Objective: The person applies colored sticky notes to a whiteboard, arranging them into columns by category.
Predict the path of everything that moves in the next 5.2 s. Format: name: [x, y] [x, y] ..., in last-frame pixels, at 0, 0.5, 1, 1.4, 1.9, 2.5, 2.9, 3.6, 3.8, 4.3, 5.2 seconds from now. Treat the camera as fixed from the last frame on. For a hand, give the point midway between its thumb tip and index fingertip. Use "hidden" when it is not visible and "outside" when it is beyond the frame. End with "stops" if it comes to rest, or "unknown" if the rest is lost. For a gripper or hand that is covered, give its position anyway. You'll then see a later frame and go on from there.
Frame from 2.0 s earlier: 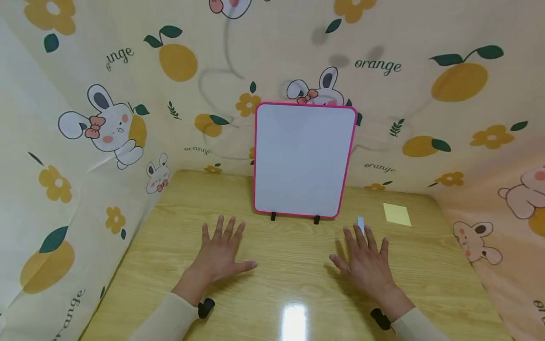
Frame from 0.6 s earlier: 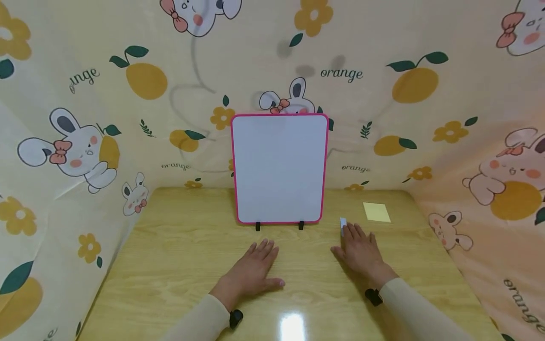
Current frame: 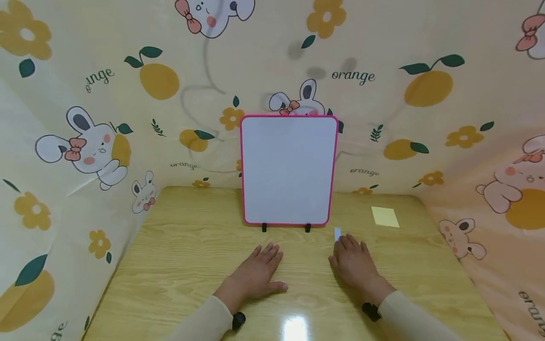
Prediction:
narrow light blue sticky note pad: [337, 235] [303, 243] [282, 250] [275, 253] [272, 254] stops
left hand: [289, 268] [280, 265] [269, 259] [271, 258] [273, 262] stops
right hand: [339, 252] [306, 259] [286, 266] [280, 270] [278, 271] [277, 270] [278, 264] [280, 265] [281, 265] [281, 266] [283, 262]

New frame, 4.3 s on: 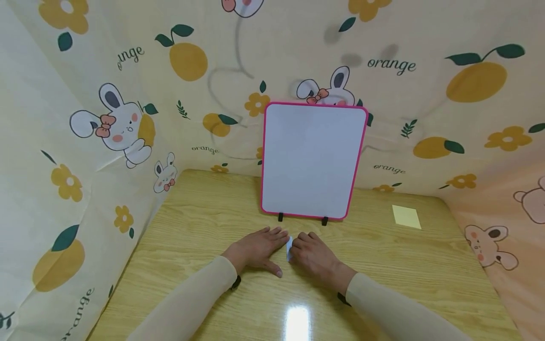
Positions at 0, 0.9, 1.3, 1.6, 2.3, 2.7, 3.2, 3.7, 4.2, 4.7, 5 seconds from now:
right hand: [297, 258] [299, 254] [299, 256] [298, 257] [297, 252] [297, 247] [299, 244] [299, 252] stops

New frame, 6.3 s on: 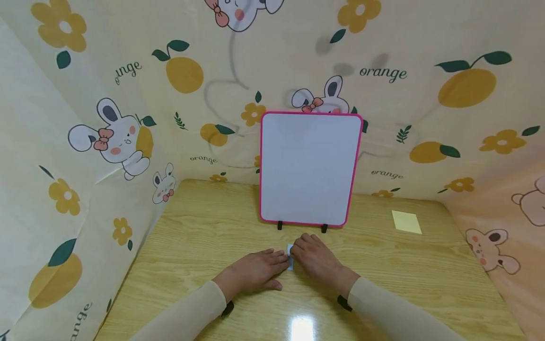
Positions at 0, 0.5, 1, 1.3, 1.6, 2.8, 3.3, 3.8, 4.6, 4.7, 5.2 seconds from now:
single light blue sticky note strip: hidden [288, 249] [290, 246] [291, 243] [291, 239] [294, 206] [289, 170] [285, 153] stops
right hand: [301, 254] [299, 248] [300, 239] [300, 233] [302, 229] [304, 205] [300, 169] [297, 151] [296, 153] [296, 155] [293, 163]

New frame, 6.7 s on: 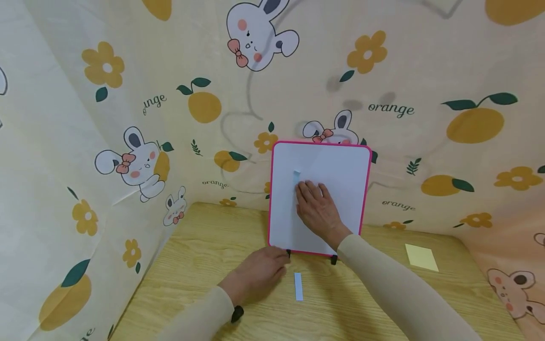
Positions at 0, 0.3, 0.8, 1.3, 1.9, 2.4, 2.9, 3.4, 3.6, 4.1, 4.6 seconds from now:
left hand: [292, 264] [286, 204] [294, 191] [294, 185] [297, 183] [293, 182] [298, 183] [296, 184] [295, 189] [293, 195] [286, 212]

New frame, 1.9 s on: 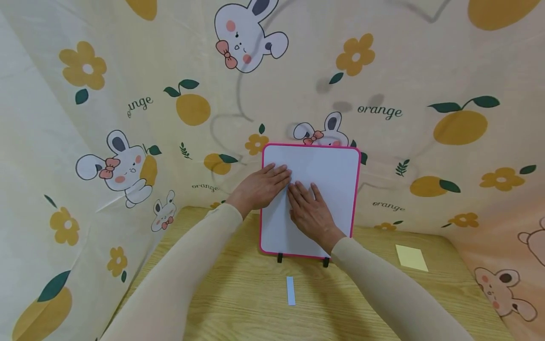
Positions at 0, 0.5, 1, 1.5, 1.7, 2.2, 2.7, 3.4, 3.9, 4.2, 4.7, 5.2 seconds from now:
left hand: [289, 185] [284, 184] [290, 185] [287, 186] [287, 191] [284, 197] [278, 215] [282, 274] [290, 293] [293, 294] [295, 300] [294, 299]

